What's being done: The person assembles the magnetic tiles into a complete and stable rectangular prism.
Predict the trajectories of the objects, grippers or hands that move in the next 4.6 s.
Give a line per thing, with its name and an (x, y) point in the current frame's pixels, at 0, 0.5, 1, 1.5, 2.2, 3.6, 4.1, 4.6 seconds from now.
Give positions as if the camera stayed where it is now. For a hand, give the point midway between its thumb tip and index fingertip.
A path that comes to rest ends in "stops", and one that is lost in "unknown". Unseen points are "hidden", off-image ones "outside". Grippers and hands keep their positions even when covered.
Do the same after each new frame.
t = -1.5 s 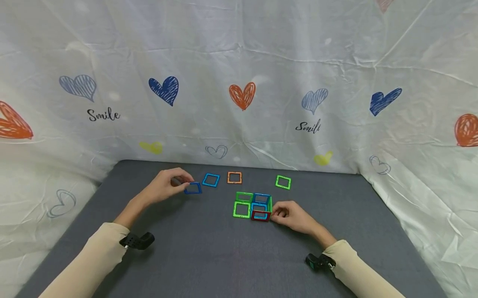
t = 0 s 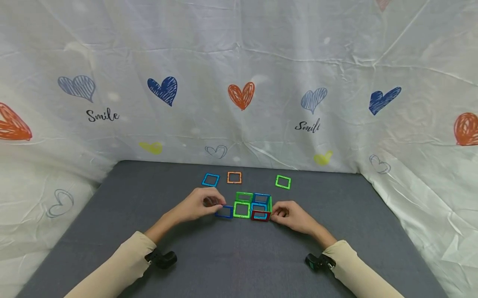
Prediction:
dark blue square magnetic tile: (224, 212) (236, 213) (241, 216) stops
left hand: (221, 207) (233, 209) (239, 211) (240, 211) (236, 213) (235, 211) stops

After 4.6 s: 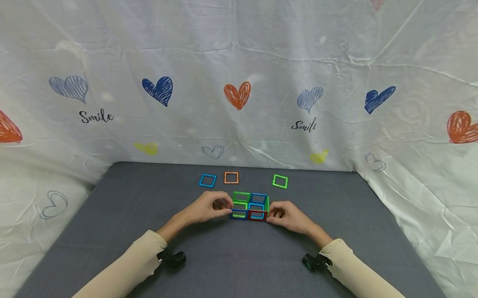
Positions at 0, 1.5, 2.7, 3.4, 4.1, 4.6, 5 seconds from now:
left hand: (230, 211) (188, 190) (204, 183) (206, 186) (204, 188) (201, 185) (196, 177)

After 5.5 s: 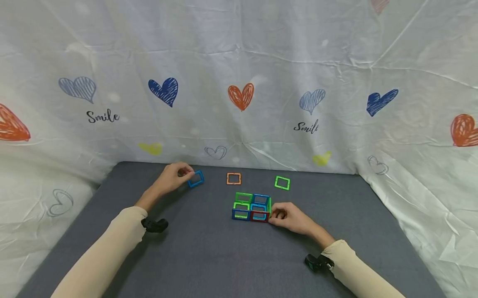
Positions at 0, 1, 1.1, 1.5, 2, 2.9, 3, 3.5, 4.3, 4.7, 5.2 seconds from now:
light blue square magnetic tile: (196, 180) (193, 190) (194, 192) (200, 195) (208, 198) (222, 202) (224, 202) (227, 202) (228, 204) stops
left hand: (192, 174) (189, 186) (190, 187) (197, 190) (205, 194) (220, 197) (222, 197) (224, 198) (229, 198) stops

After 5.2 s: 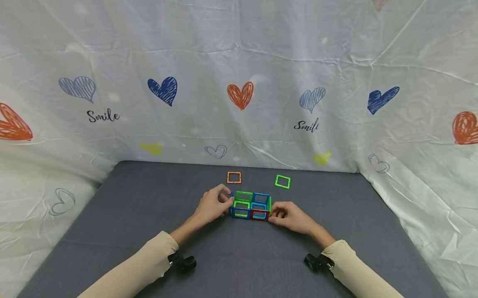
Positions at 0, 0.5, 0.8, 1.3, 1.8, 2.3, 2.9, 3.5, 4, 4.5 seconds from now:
left hand: (231, 198) (232, 198) (232, 199) (233, 198) (232, 198) (231, 195) (238, 193) stops

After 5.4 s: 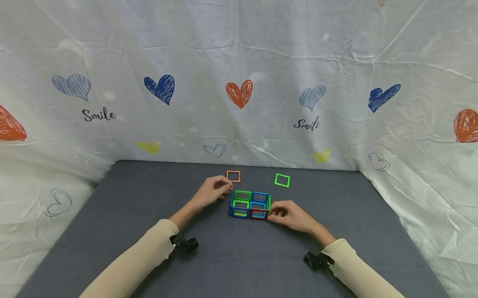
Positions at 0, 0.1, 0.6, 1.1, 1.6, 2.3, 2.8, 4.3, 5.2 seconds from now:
orange square magnetic tile: (234, 176) (234, 176) (234, 176) (234, 176) (233, 177) (230, 177) (228, 178) (260, 201) (261, 201)
left hand: (230, 186) (228, 186) (224, 184) (228, 179) (231, 182) (227, 182) (224, 185) (257, 208) (256, 206)

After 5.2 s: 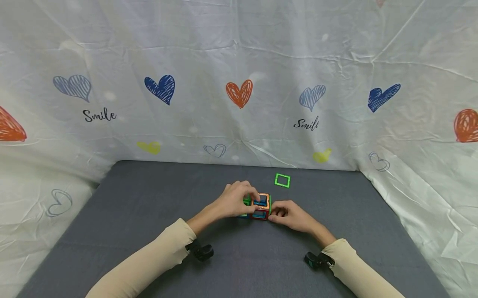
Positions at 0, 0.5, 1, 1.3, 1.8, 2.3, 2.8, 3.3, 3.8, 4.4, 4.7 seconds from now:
left hand: (256, 206) (236, 200) (232, 200) (232, 200) (232, 204) stops
right hand: (267, 218) (267, 219) (267, 219) (267, 218) (268, 219) (270, 220) (272, 215) (284, 187) (279, 185) (281, 187) (282, 188)

